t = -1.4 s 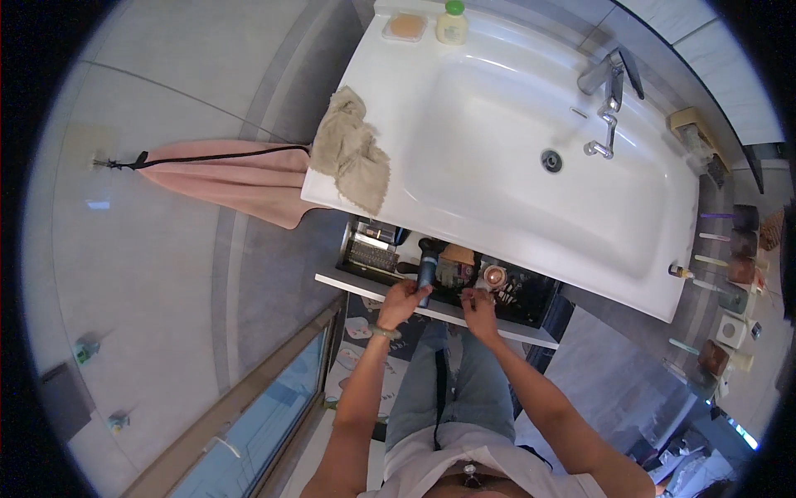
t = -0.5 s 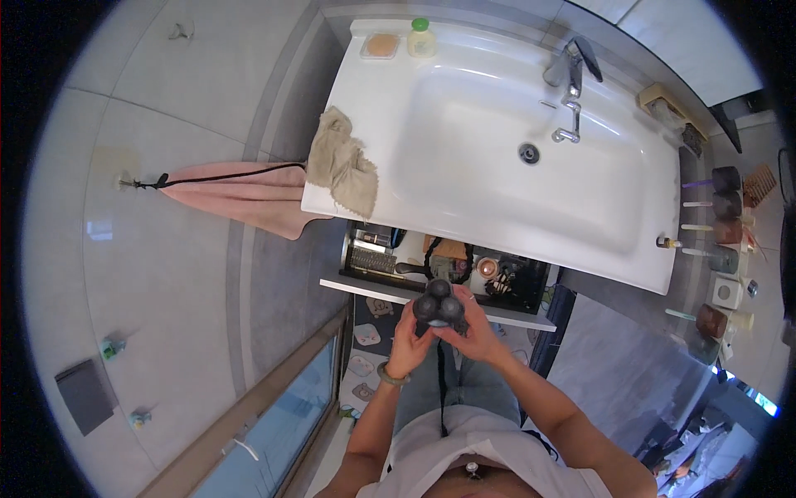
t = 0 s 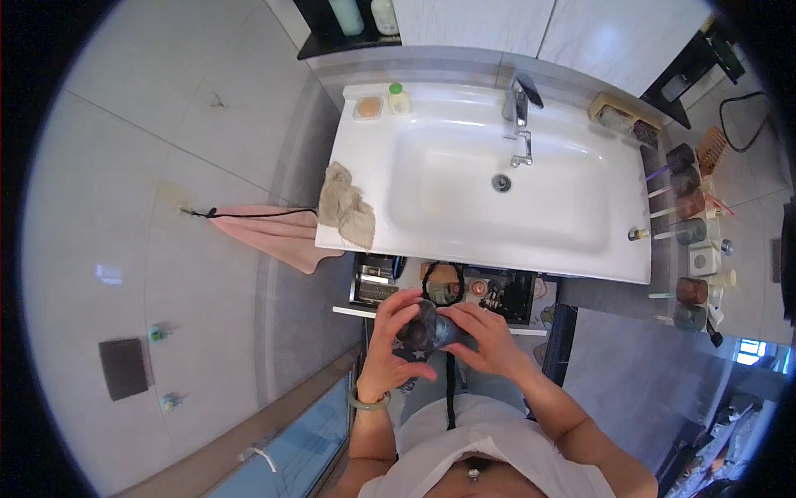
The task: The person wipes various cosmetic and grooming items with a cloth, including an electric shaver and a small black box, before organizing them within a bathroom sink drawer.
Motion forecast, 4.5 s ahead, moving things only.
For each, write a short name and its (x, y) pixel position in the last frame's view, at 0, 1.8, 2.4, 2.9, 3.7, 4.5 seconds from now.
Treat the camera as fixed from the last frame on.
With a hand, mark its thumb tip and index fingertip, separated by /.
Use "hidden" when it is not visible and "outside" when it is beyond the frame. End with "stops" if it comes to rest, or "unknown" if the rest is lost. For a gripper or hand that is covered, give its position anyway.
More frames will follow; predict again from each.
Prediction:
blue rotary electric shaver: (432, 329) (476, 376) (424, 319) (366, 376) (395, 270) (475, 317)
beige cleaning cloth: (345, 207) (345, 207) (345, 207) (342, 211) (416, 317) (501, 291)
left hand: (439, 382)/(411, 303) (481, 386)/(447, 338) (459, 344)/(438, 316) (391, 390)/(381, 381) (447, 335)/(438, 317) (505, 338)/(457, 291)
right hand: (447, 349)/(444, 312) (484, 395)/(490, 357) (441, 336)/(434, 305) (335, 210)/(329, 193) (411, 309)/(420, 268) (483, 317)/(486, 277)

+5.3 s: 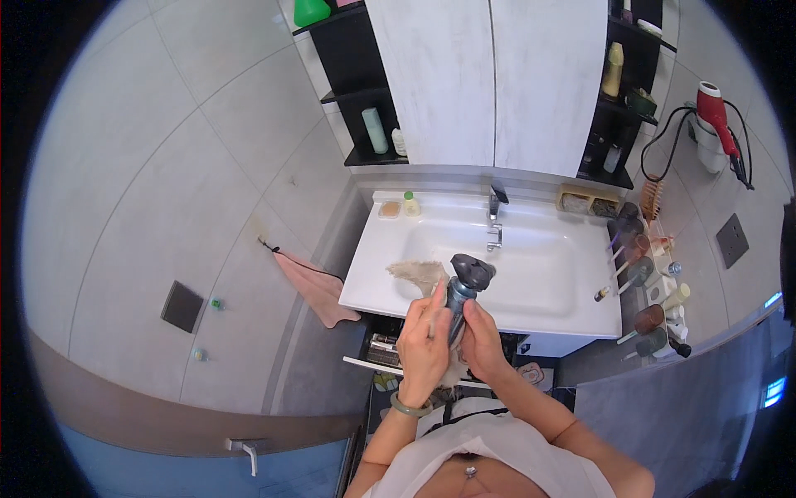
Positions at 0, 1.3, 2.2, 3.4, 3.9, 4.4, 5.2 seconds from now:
blue rotary electric shaver: (460, 296) (486, 312) (466, 350) (410, 339) stops
beige cleaning cloth: (427, 284) (455, 366) (450, 371) (381, 449) stops
left hand: (454, 313)/(443, 287) (444, 325)/(452, 296) (436, 347)/(441, 349) (389, 458)/(390, 463) stops
right hand: (464, 305)/(444, 298) (499, 290)/(456, 311) (481, 330)/(454, 357) (409, 342)/(419, 349) (414, 337)/(428, 330) (400, 338)/(404, 335) (402, 330)/(408, 333)

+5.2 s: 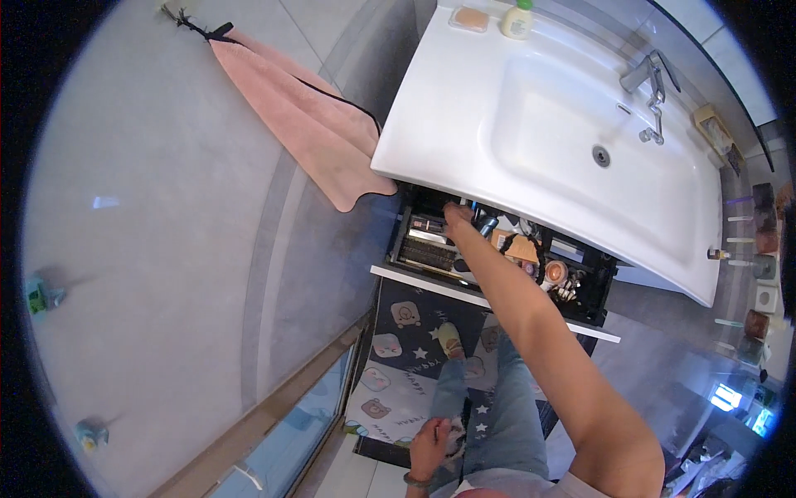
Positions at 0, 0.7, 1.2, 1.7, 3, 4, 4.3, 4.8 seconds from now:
beige cleaning cloth: (454, 437) (457, 434) (479, 367) (549, 465) outside outside (486, 491) (588, 460)
black box with gold trim: (433, 204) (454, 221) (518, 354) hidden hidden hidden outside hidden
left hand: (446, 424)/(444, 423) (446, 421)/(445, 420) (523, 415)/(523, 378) (569, 427)/(549, 399) outside/(560, 489) outside/(578, 475) (475, 439)/(492, 412) (485, 493)/(508, 449)
right hand: (442, 205)/(446, 208) (463, 223)/(469, 229) (516, 385)/(504, 357) (617, 450)/(565, 428) (649, 436)/(647, 367) (665, 414)/(650, 382) (627, 455)/(601, 421) (625, 443)/(611, 436)

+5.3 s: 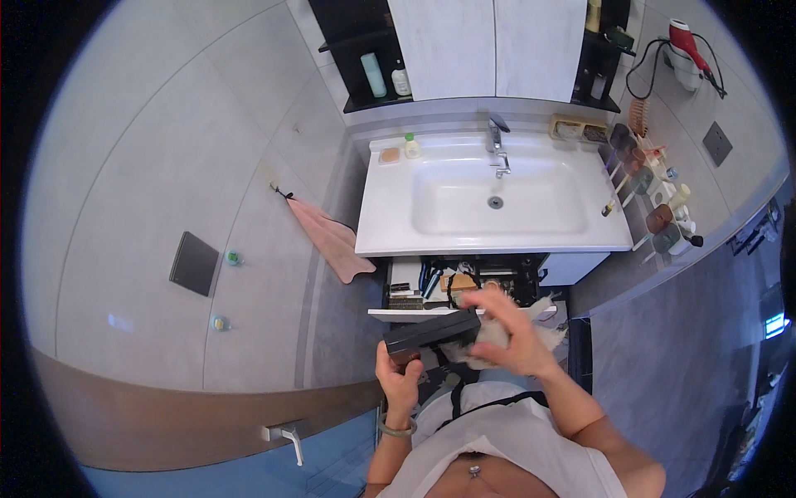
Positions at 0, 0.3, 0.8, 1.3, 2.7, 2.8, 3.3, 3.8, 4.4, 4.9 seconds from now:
beige cleaning cloth: (500, 336) (474, 356) (430, 316) (460, 267) (407, 316) (400, 324) (412, 346) (408, 312) (419, 320) (408, 356)
black box with gold trim: (432, 335) (431, 342) (434, 327) (417, 342) (422, 359) (421, 341) (394, 326) (416, 346) (402, 330) (395, 323)
left hand: (420, 362)/(399, 339) (422, 366)/(398, 348) (411, 345)/(407, 326) (395, 357)/(396, 347) (379, 352)/(412, 319) (367, 347)/(401, 317) (353, 348)/(389, 324) (373, 340)/(413, 313) (358, 335)/(396, 309) (351, 348)/(381, 313)
right hand: (470, 348)/(469, 300) (463, 348)/(454, 318) (437, 345)/(419, 323) (473, 284)/(477, 263) (393, 334)/(384, 316) (407, 348)/(395, 331) (428, 373)/(411, 360) (422, 329)/(412, 308) (439, 338)/(431, 321) (432, 378)/(420, 364)

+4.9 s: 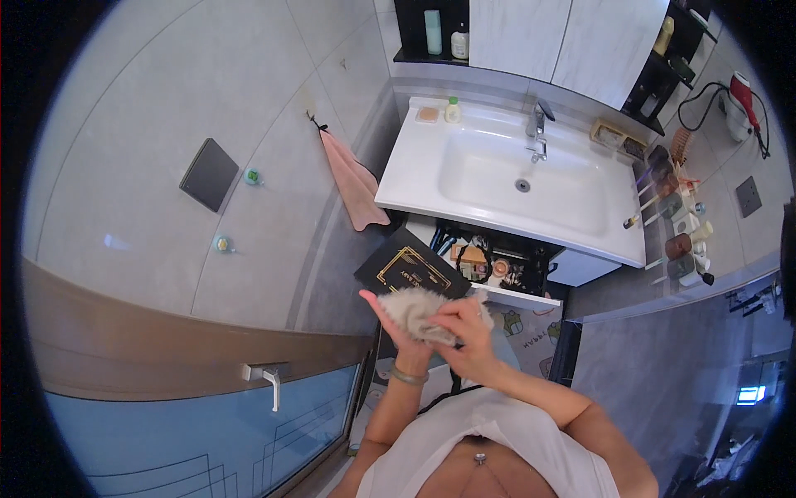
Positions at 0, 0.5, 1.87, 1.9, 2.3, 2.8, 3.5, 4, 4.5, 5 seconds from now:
beige cleaning cloth: (419, 314) (436, 297) (458, 282) (452, 285) (456, 255) (440, 293) (471, 315) (464, 314) (447, 260) (416, 233)
black box with gold trim: (412, 278) (401, 284) (441, 289) (436, 288) (430, 321) (414, 327) (440, 351) (423, 312) (401, 297) (385, 266)
left hand: (360, 295)/(399, 264) (362, 307)/(386, 274) (444, 303)/(423, 265) (441, 303)/(422, 268) (375, 312)/(410, 282) (358, 316)/(403, 291) (397, 359)/(421, 344) (386, 343)/(412, 329) (374, 329)/(390, 324) (361, 288)/(387, 261)
right hand: (437, 343)/(431, 325) (441, 323)/(442, 303) (457, 303)/(447, 277) (451, 309)/(445, 282) (435, 283)/(421, 255) (421, 330)/(395, 318) (471, 296)/(463, 288) (455, 310)/(447, 305) (447, 258)/(448, 252) (428, 242)/(417, 230)

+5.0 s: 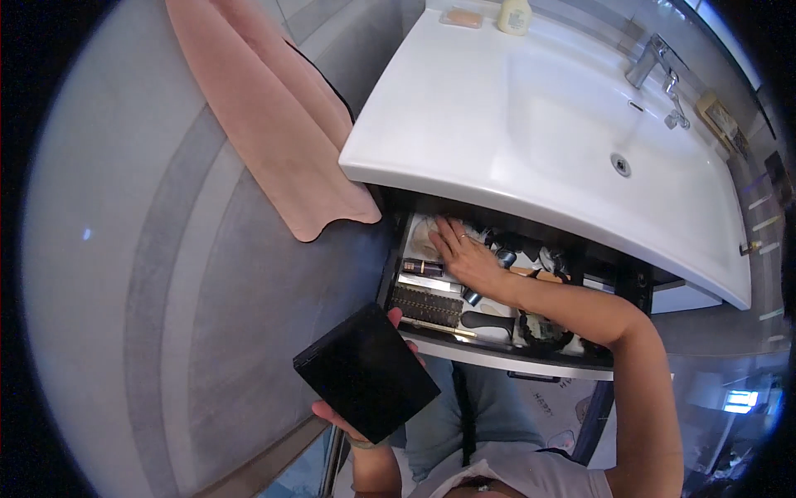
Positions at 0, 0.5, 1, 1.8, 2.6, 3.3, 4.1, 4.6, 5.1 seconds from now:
beige cleaning cloth: (432, 237) (440, 216) (441, 218) (489, 306) (524, 323) (509, 338) (512, 336) stops
black box with gold trim: (367, 372) (362, 361) (355, 365) (346, 364) (425, 117) (399, 126) stops
dark lipstick tube: (422, 266) (422, 266) (422, 266) (441, 304) (449, 328) stops
left hand: (306, 410)/(373, 319) (308, 400)/(356, 318) (300, 398)/(350, 319) (294, 394)/(350, 317) (472, 172)/(463, 101) (414, 226)/(410, 226) (523, 292)/(512, 300) (617, 116)/(593, 91) (563, 288)/(608, 246)
right hand: (454, 255)/(433, 231) (425, 222)/(426, 221) (441, 236)/(434, 219) (514, 298)/(488, 295) (544, 331)/(529, 316) (533, 341)/(516, 330) (530, 339)/(513, 329) (532, 335)/(516, 323) (532, 334)/(517, 323)

